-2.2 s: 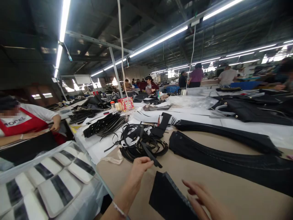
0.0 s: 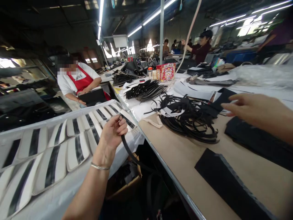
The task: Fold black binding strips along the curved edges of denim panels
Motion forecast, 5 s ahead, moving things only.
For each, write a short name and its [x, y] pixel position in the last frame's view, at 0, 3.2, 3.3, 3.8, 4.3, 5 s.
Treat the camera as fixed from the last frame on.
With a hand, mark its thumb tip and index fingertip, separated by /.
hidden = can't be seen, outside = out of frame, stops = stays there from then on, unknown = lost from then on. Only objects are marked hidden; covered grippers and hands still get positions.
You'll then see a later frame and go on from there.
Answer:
black binding strip: [131, 155] outside outside outside hidden outside
left hand: [120, 117]/[119, 121] outside/[268, 219] outside/[264, 218] outside outside outside

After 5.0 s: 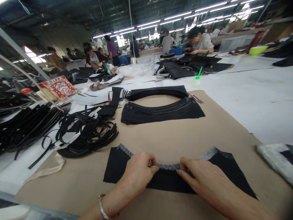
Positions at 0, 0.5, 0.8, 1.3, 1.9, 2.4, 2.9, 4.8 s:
black binding strip: [167, 172] [166, 171] [166, 171] [166, 171] [174, 170] [181, 170] [185, 170] [181, 173]
left hand: [155, 168]/[156, 171] [154, 167]/[156, 169] [154, 167]/[155, 168] [153, 168]/[154, 166] [161, 183]/[177, 176] [166, 181]/[177, 172] [170, 177]/[181, 173] [167, 174]/[174, 169]
right hand: [181, 169]/[186, 176] [180, 167]/[184, 175] [180, 167]/[183, 174] [180, 168]/[183, 171] [184, 169]/[187, 164] [206, 166]/[206, 169] [201, 165]/[209, 163] [196, 165]/[190, 162]

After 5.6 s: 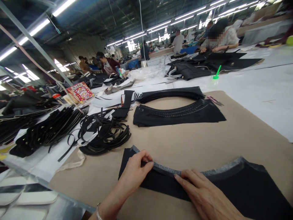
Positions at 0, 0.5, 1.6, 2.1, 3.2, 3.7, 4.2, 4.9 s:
black binding strip: [171, 175] [172, 176] [182, 178] [184, 177] [178, 176] [177, 176] [177, 177] [174, 176]
black curved denim panel: [204, 189] [204, 189] [204, 189] [204, 189] [204, 189] [204, 189] [185, 182] [183, 181]
left hand: [151, 163]/[151, 162] [147, 165]/[151, 164] [140, 156]/[141, 155] [140, 156]/[138, 152] [133, 153]/[134, 148] [132, 154]/[138, 154] [129, 151]/[138, 144] [133, 151]/[137, 154]
right hand: [195, 187]/[174, 177] [195, 190]/[173, 177] [169, 185]/[156, 171] [168, 182]/[153, 169] [153, 175]/[144, 164] [152, 173]/[143, 165] [147, 164]/[141, 154] [145, 159]/[139, 158]

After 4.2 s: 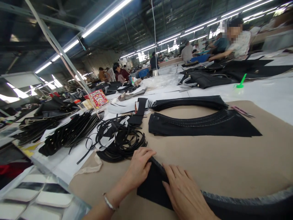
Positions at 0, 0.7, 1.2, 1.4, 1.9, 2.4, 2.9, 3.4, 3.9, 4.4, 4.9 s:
black binding strip: [210, 201] [204, 199] [202, 198] [202, 197] [198, 197] [196, 196] hidden hidden hidden hidden [213, 204]
black curved denim panel: [216, 209] [208, 204] [202, 201] [201, 199] [195, 198] [186, 193] [145, 189] [140, 189] [138, 192] [158, 202] outside
left hand: [148, 162]/[157, 155] [152, 162]/[157, 167] [148, 163]/[157, 168] [146, 162]/[154, 165] [143, 168]/[154, 167] [143, 170]/[153, 165] [143, 171]/[152, 166] [143, 173]/[151, 167] [141, 173]/[150, 167] [141, 170]/[150, 169] [156, 169]/[164, 173]
right hand: [169, 180]/[162, 167] [165, 172]/[159, 171] [169, 180]/[157, 173] [168, 180]/[156, 172] [164, 177]/[153, 165] [160, 177]/[151, 162] [156, 177]/[148, 163] [158, 176]/[148, 163] [156, 170]/[146, 158] [161, 174]/[155, 158] [171, 182]/[167, 178]

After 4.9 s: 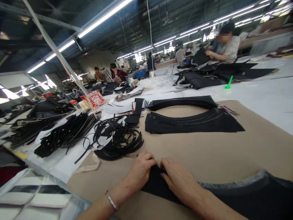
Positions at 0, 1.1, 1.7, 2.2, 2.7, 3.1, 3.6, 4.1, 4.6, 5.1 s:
black binding strip: [201, 191] [217, 193] hidden hidden hidden hidden hidden hidden hidden hidden
black curved denim panel: [208, 197] [226, 202] [230, 201] [211, 207] [212, 208] [211, 219] outside outside outside outside
left hand: [152, 163]/[159, 167] [152, 177]/[168, 174] [164, 187]/[179, 178] [168, 189]/[185, 184] [187, 194]/[200, 189] [184, 202]/[196, 195] [192, 206]/[204, 201] [195, 212]/[209, 202] outside/[227, 211] [193, 219]/[211, 209]
right hand: [165, 174]/[162, 171] [183, 182]/[177, 188] [191, 187]/[184, 191] [211, 194]/[207, 203] [215, 196]/[208, 201] [207, 203]/[204, 208] [208, 205]/[206, 210] [230, 213]/outside [237, 216]/outside [223, 215]/outside

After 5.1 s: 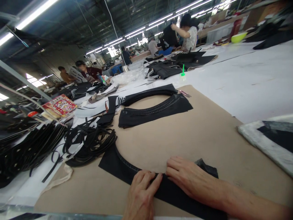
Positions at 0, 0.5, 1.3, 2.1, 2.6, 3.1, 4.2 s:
black curved denim panel: [165, 189] [167, 190] [178, 195] [151, 187] [153, 185] [155, 185] [157, 184]
left hand: [149, 188]/[161, 175] [154, 187]/[165, 176] [169, 185]/[179, 172] [175, 181]/[188, 170] [180, 183]/[191, 172] [181, 182]/[194, 169] [185, 180]/[201, 169]
right hand: [170, 176]/[169, 182] [182, 176]/[182, 183] [189, 172]/[192, 179] [201, 171]/[202, 177] [207, 169]/[206, 174] [208, 170]/[198, 169] [215, 166]/[203, 168]

